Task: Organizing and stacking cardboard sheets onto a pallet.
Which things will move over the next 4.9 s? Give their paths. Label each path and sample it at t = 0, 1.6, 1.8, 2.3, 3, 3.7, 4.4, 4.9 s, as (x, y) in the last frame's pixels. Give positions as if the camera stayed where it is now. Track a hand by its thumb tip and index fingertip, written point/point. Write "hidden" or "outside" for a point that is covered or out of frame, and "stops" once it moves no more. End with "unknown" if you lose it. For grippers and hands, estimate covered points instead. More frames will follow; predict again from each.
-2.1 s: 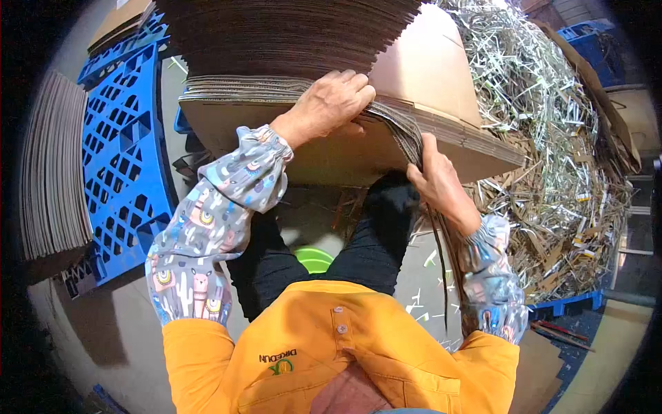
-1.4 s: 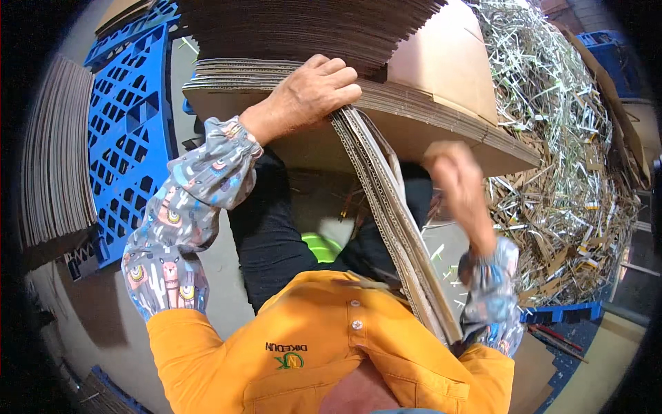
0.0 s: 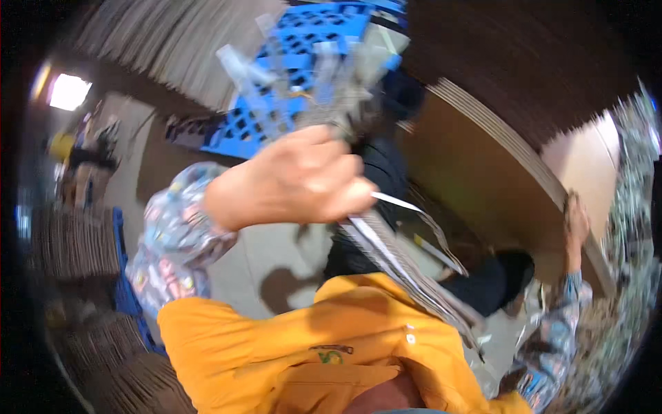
bundle of brown cardboard sheets: (502, 186) (550, 269) (550, 269) (557, 205) (560, 203) (554, 172) (539, 195) (536, 224)
bunch of cardboard trim strips: (357, 212) (539, 270) (559, 297) (582, 311) (533, 370) (553, 297) (545, 381) hidden
left hand: (346, 179)/(332, 185) (489, 242)/(539, 212) (455, 113)/(457, 89) (499, 135)/(492, 89) (498, 45)/(492, 32) (462, 63)/(462, 57) (422, 62)/(425, 55) (385, 104)/(390, 85)
right hand: (572, 206)/(572, 190) (536, 366)/(543, 346) (573, 389)/(578, 378) (580, 366)/(587, 354) outside (528, 338)/(532, 328) unknown

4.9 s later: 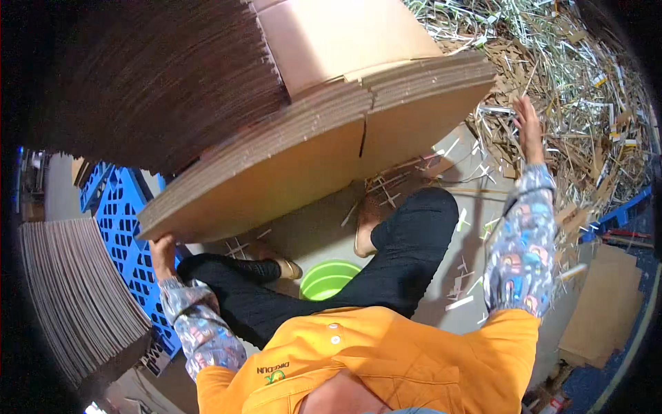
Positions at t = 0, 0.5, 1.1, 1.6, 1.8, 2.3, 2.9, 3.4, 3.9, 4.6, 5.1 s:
bundle of brown cardboard sheets: (316, 155) (315, 169) (311, 171) (316, 161) (256, 217) (316, 146) (333, 123) (306, 102) (326, 83) outside (349, 32)
left hand: (169, 235)/(162, 218) (182, 245)/(169, 224) (192, 247)/(176, 216) (203, 232)/(182, 208) (201, 231)/(179, 209) (181, 213)/(156, 183) (206, 161)/(162, 80) (135, 317)/(86, 272) (216, 199)/(210, 179) outside (310, 66)/(312, 77)
right hand: (529, 102)/(521, 99) (521, 81)/(499, 76) (508, 82)/(498, 81) (512, 75)/(512, 79) (470, 108)/(472, 107) (348, 217)/(347, 203) (367, 204)/(369, 188) (411, 150)/(399, 130) (622, 189)/(613, 166) (561, 50)/(545, 39) (425, 58)/(420, 63)

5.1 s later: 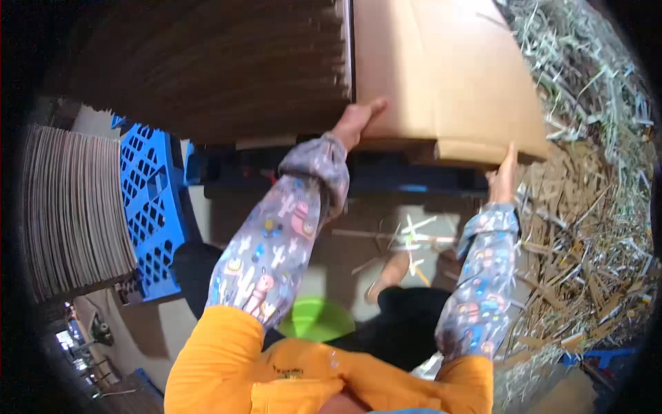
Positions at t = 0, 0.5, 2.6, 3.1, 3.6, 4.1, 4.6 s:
left hand: (386, 98)/(384, 108) (365, 101)/(354, 104) (283, 203)/(282, 178) (230, 169)/(221, 151) (172, 213)/(182, 204) unknown
right hand: (514, 141)/(504, 140) (503, 132)/(489, 137) unknown

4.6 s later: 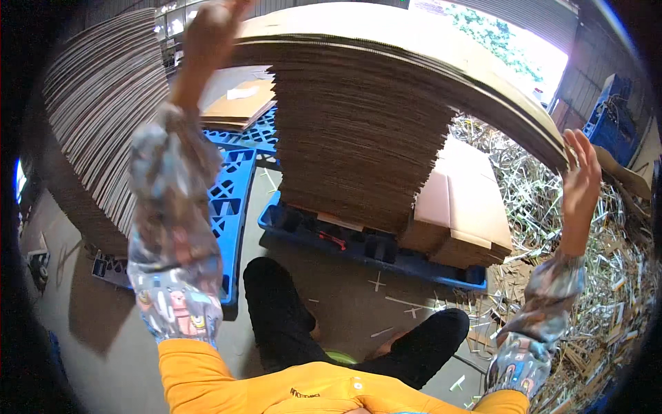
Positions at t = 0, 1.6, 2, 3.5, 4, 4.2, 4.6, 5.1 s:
bundle of brown cardboard sheets: (409, 52) (385, 203) (348, 251) (406, 257) (395, 261) (402, 261) (413, 255) (397, 248)
left hand: (255, 5)/(246, 1) (315, 258)/(300, 241) (331, 282)/(315, 274) (272, 170)/(270, 155) (392, 257)/(397, 233) (415, 259)/(416, 237) (416, 253)/(414, 230) (417, 230)/(417, 205)
right hand: (592, 160)/(578, 130) (556, 239)/(560, 211) (505, 274)/(505, 250) (529, 292)/(517, 283) (503, 295)/(495, 283) (501, 297)/(495, 283) (501, 269)/(513, 245) (486, 280)/(499, 273)

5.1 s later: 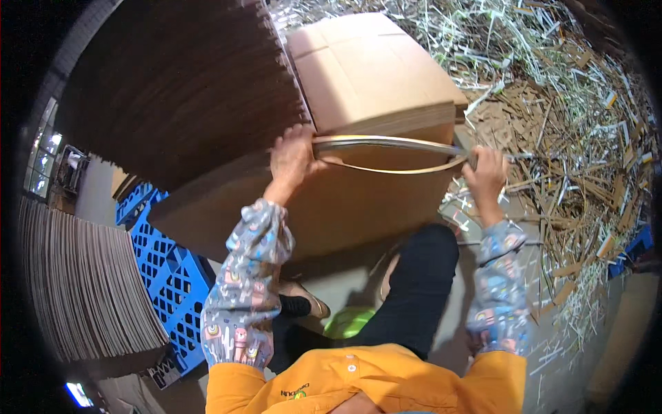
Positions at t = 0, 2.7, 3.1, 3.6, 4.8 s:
bundle of brown cardboard sheets: (321, 202) (267, 198) (267, 204) (263, 210) (278, 213)
bunch of yellow and white cardboard trim strips: (393, 153) (324, 194) (320, 199) (313, 208) (235, 312)
left hand: (332, 163)/(311, 135) (236, 186)/(217, 157) (236, 192)/(213, 167) (236, 187)/(208, 163) (215, 313)/(212, 310)
right hand: (460, 169)/(472, 153) (262, 185)/(285, 155) (260, 174)/(262, 136) (250, 180)/(263, 173) (308, 137)/(331, 134)

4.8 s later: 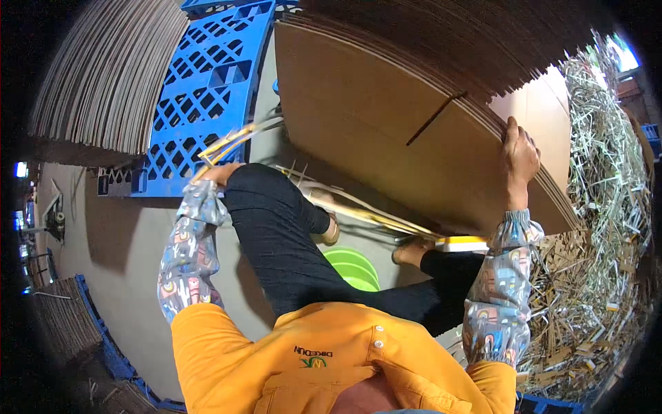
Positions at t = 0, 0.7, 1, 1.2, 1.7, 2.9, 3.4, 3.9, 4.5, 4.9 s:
bundle of brown cardboard sheets: (414, 129) (408, 121) (412, 128) (415, 137) (411, 130) (528, 146) (519, 128) (504, 80) (483, 169) (486, 174)
bunch of yellow and white cardboard trim strips: (279, 171) (338, 176) (338, 176) (338, 176) (338, 176) (349, 102) (337, 28) outside (456, 181) (464, 195)
left hand: (238, 151)/(237, 146) (292, 20)/(292, 13) (293, 24)/(287, 20) (246, 33)/(242, 34) (284, 44)/(288, 35) (375, 121)/(393, 113) (371, 6)/(395, 7) unknown
right hand: (512, 121)/(513, 133) (513, 132)/(513, 139) (511, 139)/(512, 146) (513, 140)/(513, 148) (501, 138)/(505, 135) (639, 241)/(644, 228) (641, 254)/(640, 241) (522, 202)/(513, 184) (527, 269)/(526, 269) (545, 246)/(536, 221)

